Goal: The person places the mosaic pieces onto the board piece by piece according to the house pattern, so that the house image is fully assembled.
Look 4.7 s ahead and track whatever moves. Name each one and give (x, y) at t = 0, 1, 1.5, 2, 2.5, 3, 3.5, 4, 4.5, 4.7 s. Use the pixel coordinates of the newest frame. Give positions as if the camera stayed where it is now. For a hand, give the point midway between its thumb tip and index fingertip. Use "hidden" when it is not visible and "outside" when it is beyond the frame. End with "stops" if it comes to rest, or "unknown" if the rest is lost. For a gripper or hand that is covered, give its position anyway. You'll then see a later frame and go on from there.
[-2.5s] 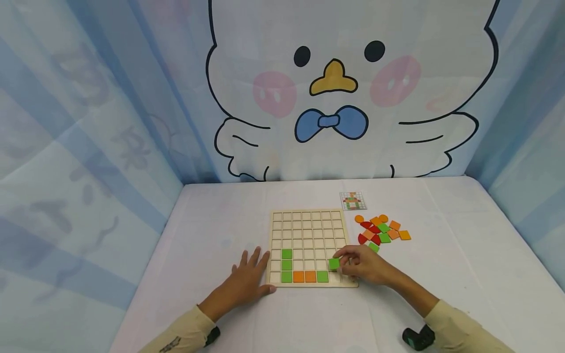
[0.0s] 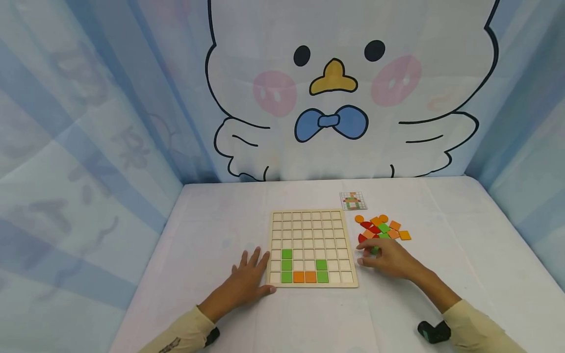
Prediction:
green square tile: (374, 250) (372, 247) (372, 248) (371, 250) (371, 252) (370, 254) (361, 255) (353, 254) (344, 253) (341, 253)
right hand: (357, 255) (372, 248) (371, 249) (371, 251) (371, 251) (367, 254) (360, 254) (354, 253) (345, 254) (342, 253)

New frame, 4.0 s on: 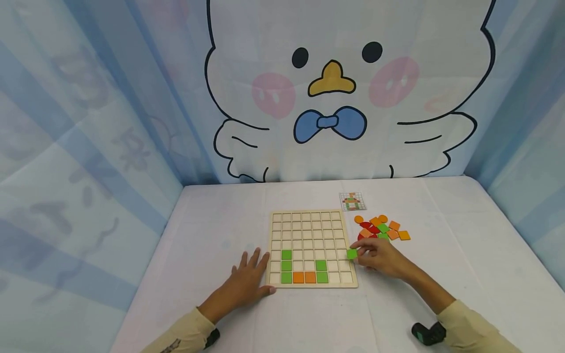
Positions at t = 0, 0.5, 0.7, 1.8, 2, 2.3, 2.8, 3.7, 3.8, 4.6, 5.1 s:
green square tile: (352, 254) (343, 254) (340, 253) (320, 254) stops
right hand: (353, 253) (345, 254) (341, 253) (322, 254) (321, 253) (321, 253) (320, 253) (320, 253) (320, 253) (351, 238) (361, 238)

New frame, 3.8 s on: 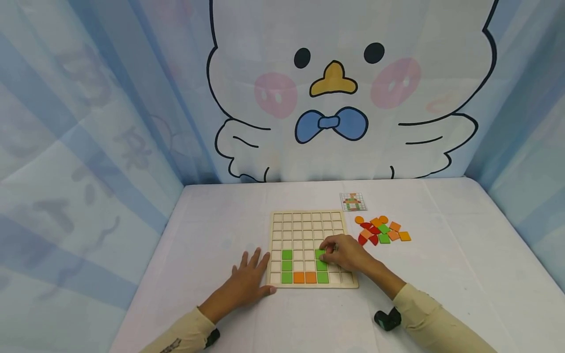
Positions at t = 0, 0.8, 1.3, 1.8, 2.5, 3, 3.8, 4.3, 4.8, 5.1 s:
red quarter-circle tile: (362, 240) (362, 240) (362, 238) (361, 239) (361, 239) (362, 238) (351, 239) (341, 241) (322, 244) (314, 244)
right hand: (321, 253) (352, 239) (362, 239) (359, 238) (359, 239) (358, 239) (348, 240) (338, 244) (323, 244) (315, 244)

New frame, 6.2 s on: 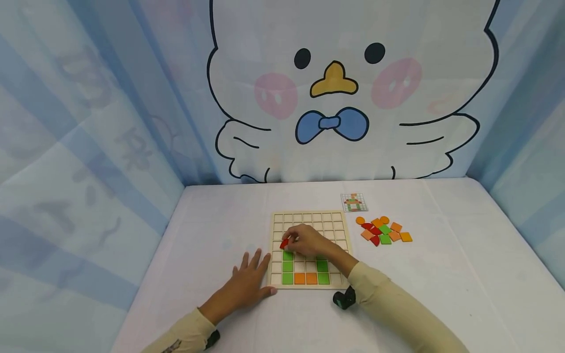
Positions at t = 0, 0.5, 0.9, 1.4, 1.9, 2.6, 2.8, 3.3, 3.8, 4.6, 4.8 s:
right hand: (286, 244) (280, 245) (282, 244) (281, 244) (281, 244) (291, 241) (304, 239) (330, 242) (358, 237) (401, 234) (402, 235)

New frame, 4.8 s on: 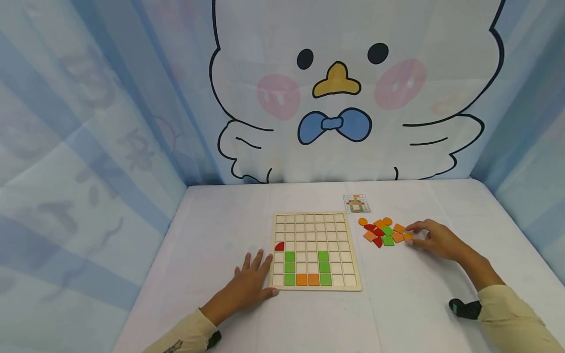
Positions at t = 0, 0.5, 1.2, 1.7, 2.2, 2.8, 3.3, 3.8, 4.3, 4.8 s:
yellow-orange square tile: (409, 237) (410, 236) (411, 241) (405, 240) (395, 242) (381, 242) (370, 242) (357, 245) (343, 247) (328, 249)
right hand: (405, 236) (404, 237) (409, 240) (400, 239) (389, 242) (380, 242) (371, 243) (358, 245) (345, 248) (330, 249)

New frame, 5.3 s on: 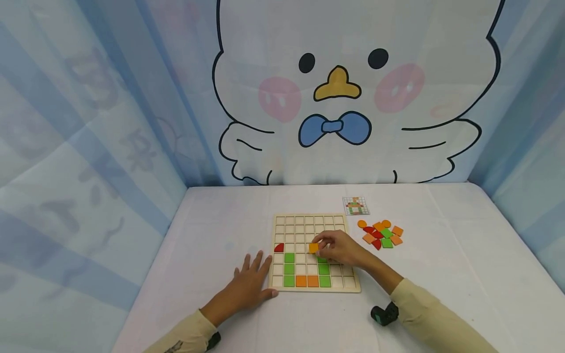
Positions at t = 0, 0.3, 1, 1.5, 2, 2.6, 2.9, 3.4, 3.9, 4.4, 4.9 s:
yellow-orange square tile: (314, 248) (305, 247) (294, 245) (289, 247) stops
right hand: (315, 248) (307, 247) (295, 245) (292, 247) (292, 247) (305, 240) (324, 237) (355, 232) (383, 230) (394, 238) (394, 239)

